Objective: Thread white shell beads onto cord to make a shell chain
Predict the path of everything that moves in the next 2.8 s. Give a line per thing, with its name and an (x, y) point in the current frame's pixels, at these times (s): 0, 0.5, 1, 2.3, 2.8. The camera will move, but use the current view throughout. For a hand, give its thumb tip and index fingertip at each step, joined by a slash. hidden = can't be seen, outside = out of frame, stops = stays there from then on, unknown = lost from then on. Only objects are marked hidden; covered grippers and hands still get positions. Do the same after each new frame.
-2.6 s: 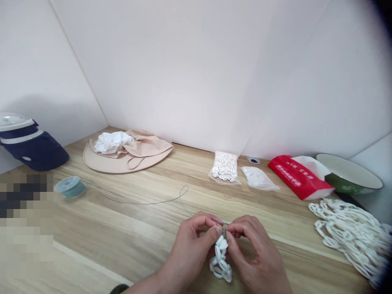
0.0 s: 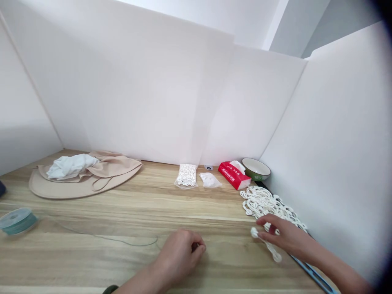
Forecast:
white shell bracelet: (267, 244) (239, 226) stops
thin green cord: (144, 243) (140, 233) (151, 225) stops
blue-handled scissors: (312, 274) (286, 266) (260, 258) (245, 245) (244, 245)
left hand: (201, 246)/(207, 257) (175, 234)/(178, 238) (227, 237)/(224, 229) (224, 232)/(226, 237) (223, 231)/(225, 236)

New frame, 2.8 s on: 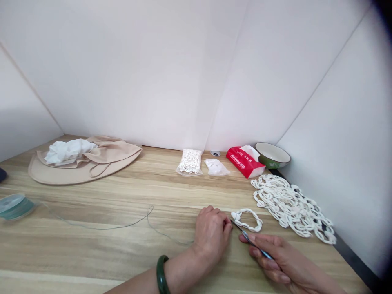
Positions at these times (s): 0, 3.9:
thin green cord: (148, 215) (137, 220)
left hand: (229, 225)/(231, 230) (194, 227)/(189, 202)
right hand: (245, 235)/(247, 243) (214, 231)/(209, 225)

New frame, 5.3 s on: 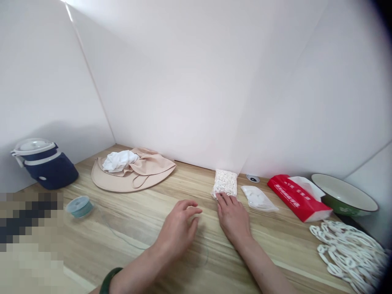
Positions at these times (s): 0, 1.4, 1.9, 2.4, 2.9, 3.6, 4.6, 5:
left hand: (195, 218)/(204, 214) (212, 231)/(224, 223) (212, 235)/(225, 222) (221, 246)/(229, 224) (230, 260)/(236, 248) (187, 262)/(202, 264) (185, 255)/(201, 250) (183, 255)/(198, 252)
right hand: (220, 203)/(216, 194) (243, 228)/(232, 215) (231, 222)/(225, 217) (239, 235)/(230, 227) (250, 234)/(241, 226) (270, 220)/(262, 207) (254, 203)/(257, 202) (255, 203)/(257, 203)

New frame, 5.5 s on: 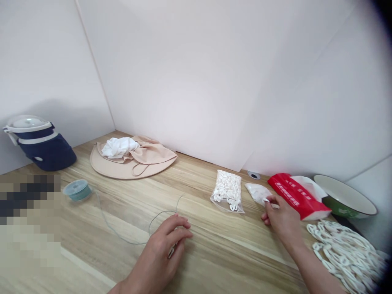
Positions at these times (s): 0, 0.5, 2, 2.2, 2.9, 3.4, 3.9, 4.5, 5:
round white shell charm: (267, 201) (234, 220) hidden (168, 238) stops
left hand: (182, 238)/(195, 238) (166, 208)/(176, 203) (179, 246)/(187, 254) (232, 283)/(233, 283) (228, 263)/(229, 256) (230, 263)/(227, 251) (230, 262)/(225, 250) (229, 264)/(229, 262) (230, 268)/(228, 262)
right hand: (264, 200)/(263, 201) (237, 220)/(238, 218) unknown

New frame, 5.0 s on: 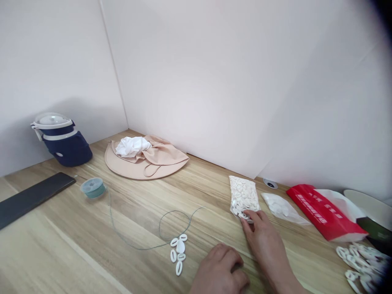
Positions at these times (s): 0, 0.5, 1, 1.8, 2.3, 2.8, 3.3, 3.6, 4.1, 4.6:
handful of white cowrie shell beads: (246, 216) (244, 217) (249, 232) (261, 272) (262, 273) (263, 276) (267, 281) (269, 282) (268, 283) (273, 293)
left hand: (249, 288)/(246, 281) (249, 288)/(246, 279) (245, 289)/(246, 280) (243, 293)/(261, 260) outside/(252, 247) outside/(259, 268) outside/(273, 286) outside/(275, 287) outside/(272, 286) outside
right hand: (244, 218)/(243, 213) (246, 218)/(241, 216) (251, 233)/(245, 230) (285, 275)/(270, 261) (288, 286)/(273, 267) outside/(349, 291) outside outside outside outside/(265, 275)

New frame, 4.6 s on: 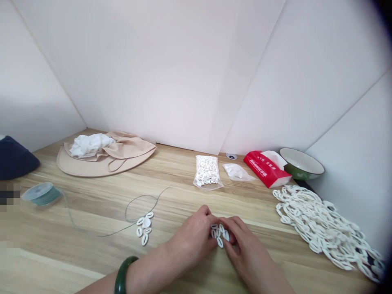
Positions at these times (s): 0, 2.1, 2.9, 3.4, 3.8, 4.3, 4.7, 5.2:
thin green cord: (126, 213) (126, 213) (126, 213) (126, 213) (126, 213) (150, 207) stops
round white shell charm: (146, 222) (146, 222) (145, 225) (161, 216) (157, 197) (121, 196) (131, 192) (138, 192)
left hand: (214, 240)/(223, 234) (126, 220)/(139, 217) (124, 226)/(136, 221) (129, 213)/(141, 209) (154, 200)/(161, 197) (126, 198)/(135, 198) (136, 191)/(145, 189) (139, 196)/(148, 186)
right hand: (229, 239)/(215, 224) (198, 241)/(191, 233) (143, 230)/(136, 231) (156, 215)/(158, 218) (151, 191)/(156, 187) (162, 189)/(160, 195) (161, 191)/(156, 188) (157, 184)/(157, 185)

